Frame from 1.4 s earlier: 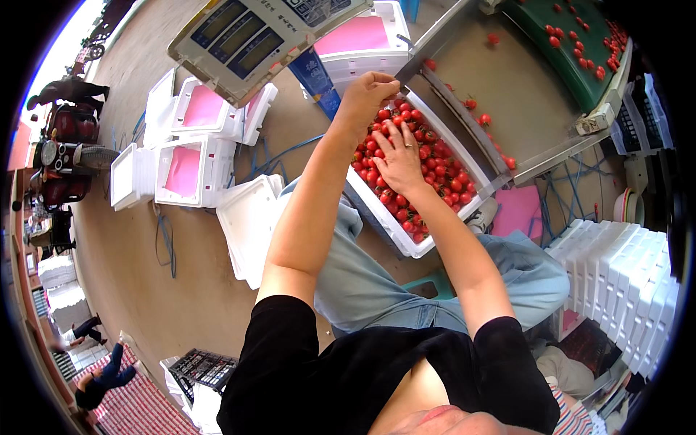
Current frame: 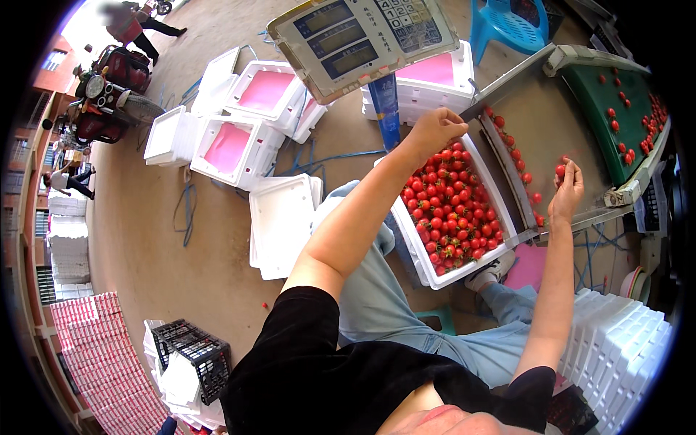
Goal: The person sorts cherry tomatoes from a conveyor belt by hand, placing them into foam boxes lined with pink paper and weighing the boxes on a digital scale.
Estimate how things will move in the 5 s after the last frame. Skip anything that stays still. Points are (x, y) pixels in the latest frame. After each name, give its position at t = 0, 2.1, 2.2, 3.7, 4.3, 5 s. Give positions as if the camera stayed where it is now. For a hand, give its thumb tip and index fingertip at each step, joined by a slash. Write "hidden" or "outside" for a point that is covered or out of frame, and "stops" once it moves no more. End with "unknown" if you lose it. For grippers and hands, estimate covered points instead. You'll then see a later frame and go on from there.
red cherry tomato: hidden (562, 146) (569, 145) (494, 192) hidden hidden
left hand: (463, 127)/(462, 126) (426, 195)/(416, 181) (432, 208)/(422, 192) (495, 202)/(496, 179) (422, 155)/(422, 146) (449, 201)/(446, 181)
right hand: (572, 161)/(564, 159) (572, 150)/(574, 147) (574, 148)/(576, 145) (497, 204)/(496, 182) (616, 219)/(618, 217) (618, 220)/(625, 220)

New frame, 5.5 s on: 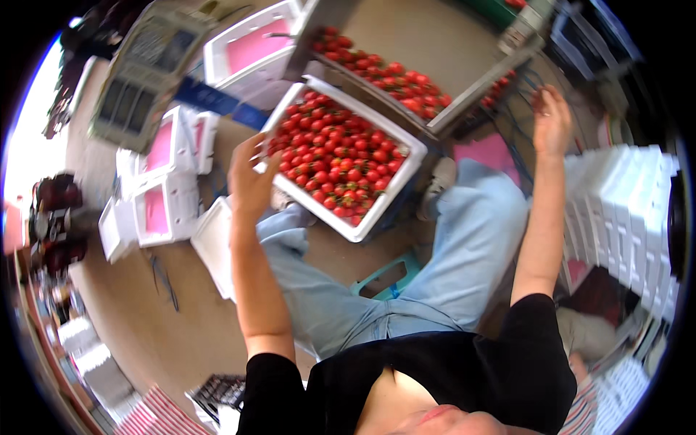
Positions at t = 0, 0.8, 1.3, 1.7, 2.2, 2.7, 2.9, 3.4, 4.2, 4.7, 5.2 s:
white foam lid: (216, 246) (216, 246) (216, 246) (216, 246) (216, 246) (216, 246) (216, 246) (216, 246) (232, 244) (216, 254) (167, 265)
pink paper sheet: (487, 156) (487, 156) (487, 156) (487, 156) (502, 164) (565, 185) (558, 157) (326, 183) (350, 158) (322, 177) (323, 181)
left hand: (278, 154)/(263, 135) (312, 145)/(301, 124) (326, 155)/(315, 134) (311, 158)/(300, 136) (334, 174)/(329, 152) (379, 187)/(370, 183) (365, 202)/(358, 194) (256, 303)/(252, 305) (259, 267)/(262, 280) (243, 280)/(246, 282) (232, 318)/(220, 331)
right hand: (547, 93)/(546, 87) (453, 163)/(456, 164) (460, 163)/(463, 164) (471, 172)/(475, 174) (494, 175)/(497, 177) (597, 180)/(596, 173) (603, 135)/(600, 112) (346, 144)/(349, 137) (362, 101)/(392, 90) (342, 143)/(347, 132) (316, 123)/(317, 121)

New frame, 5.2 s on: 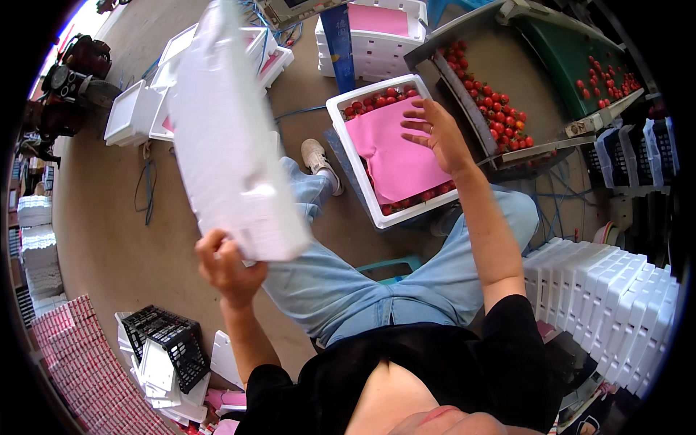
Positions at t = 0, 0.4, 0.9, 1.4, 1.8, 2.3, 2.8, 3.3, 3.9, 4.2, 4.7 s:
white foam box full of tomatoes: (396, 150) (396, 150) hidden hidden hidden hidden outside outside hidden hidden hidden
white foam lid: (232, 141) (389, 147) (389, 151) (381, 155) (327, 183) (218, 403) outside outside hidden hidden hidden
white foam box with pink lining: (164, 115) (164, 115) (164, 115) (164, 115) (164, 115) (164, 115) (164, 115) (164, 115) (164, 115) (185, 116) (181, 133)
left hand: (253, 241)/(236, 248) (414, 223)/(415, 223) (350, 163)/(329, 160) (347, 177)/(345, 166) (288, 229)/(300, 203) (247, 409)/(242, 390) outside (231, 361)/(212, 374) (255, 152)/(238, 137) (207, 152)/(186, 147) (206, 147)/(194, 144)
right hand: (424, 101)/(413, 102) (432, 138)/(425, 116) (421, 132)/(444, 122) (412, 142)/(414, 142) (406, 115)/(386, 111) (398, 123)/(394, 128) (411, 133)/(403, 136) (412, 167)/(409, 156) (415, 211)/(413, 198) (395, 224)/(391, 209) (397, 217)/(396, 205)

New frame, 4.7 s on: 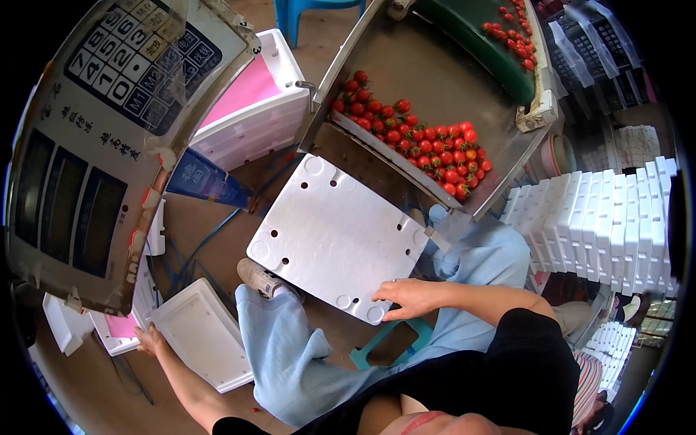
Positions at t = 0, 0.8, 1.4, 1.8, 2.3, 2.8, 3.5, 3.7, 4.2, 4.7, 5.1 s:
white foam box with pink lining: (121, 324) (322, 304) (355, 245) (339, 237) (341, 240) (358, 238) (350, 242) stops
metal chute gate with handle: (386, 165) (386, 165) (386, 165) (386, 165) (386, 165) (287, 156) (279, 150) (280, 149) (279, 148) (290, 153) (387, 165)
left hand: (152, 324)/(139, 326) (367, 382)/(357, 378) (391, 308)/(370, 291) (355, 248)/(341, 210) (293, 95)/(293, 62) (291, 183)/(259, 134) (282, 182)/(263, 153) (284, 181)/(265, 152) (282, 181)/(262, 156) (285, 175)/(269, 153) (291, 137)/(266, 94)
right hand: (386, 319)/(374, 301) (415, 333)/(411, 319) (413, 288)/(411, 285) (413, 275)/(409, 268) (409, 277)/(405, 267) (427, 286)/(422, 281) (464, 181)/(457, 158) (464, 186)/(455, 139) (377, 169)/(375, 134) (323, 184)/(315, 172) (388, 256)/(379, 247)

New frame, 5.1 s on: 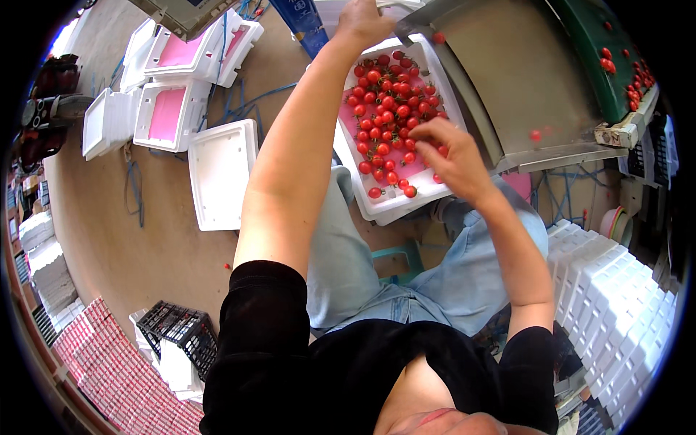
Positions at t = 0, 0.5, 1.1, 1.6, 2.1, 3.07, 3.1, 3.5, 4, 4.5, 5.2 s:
red cherry tomato: hidden hidden hidden (381, 190) (387, 213) (389, 217) (390, 218) (393, 226) hidden hidden hidden
left hand: (383, 25)/outside (392, 83)/(403, 70) (365, 169)/(368, 156) (401, 115)/(401, 83) (373, 144)/(382, 120) (347, 111)/(353, 86) (344, 111)/(350, 86) (356, 154)/(364, 140) (313, 155)/(311, 127) (329, 143)/(334, 110) (314, 146)/(320, 110)
right hand: (419, 147)/(415, 136) (393, 223)/(383, 212) (396, 197)/(392, 180) (380, 178)/(380, 186) (370, 219)/(372, 223) (376, 226)/(372, 228) (377, 227)/(372, 228) (387, 237)/(380, 237) (491, 192)/(488, 191) (445, 194)/(442, 192) (414, 201)/(416, 196)

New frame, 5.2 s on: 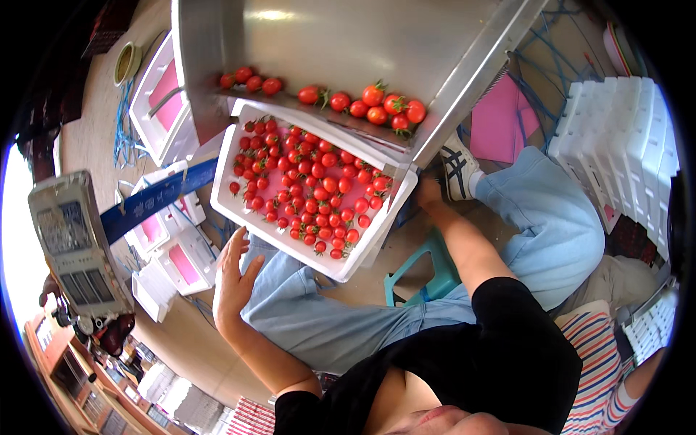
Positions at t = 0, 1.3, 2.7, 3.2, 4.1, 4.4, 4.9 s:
small teal plastic stool: (422, 274) (422, 268) (418, 298) (418, 298) (418, 298) hidden hidden
left hand: (262, 258)/(244, 228) (281, 265)/(260, 239) (295, 299)/(278, 289) (299, 284)/(285, 273) (308, 283)/(292, 270) (312, 271)/(299, 259) (304, 260)/(295, 247)
right hand: (418, 184)/(418, 178) (412, 294)/(429, 285) (378, 329)/(378, 327) outside (409, 308)/(404, 296) (412, 305)/(397, 295) (425, 284)/(407, 280)

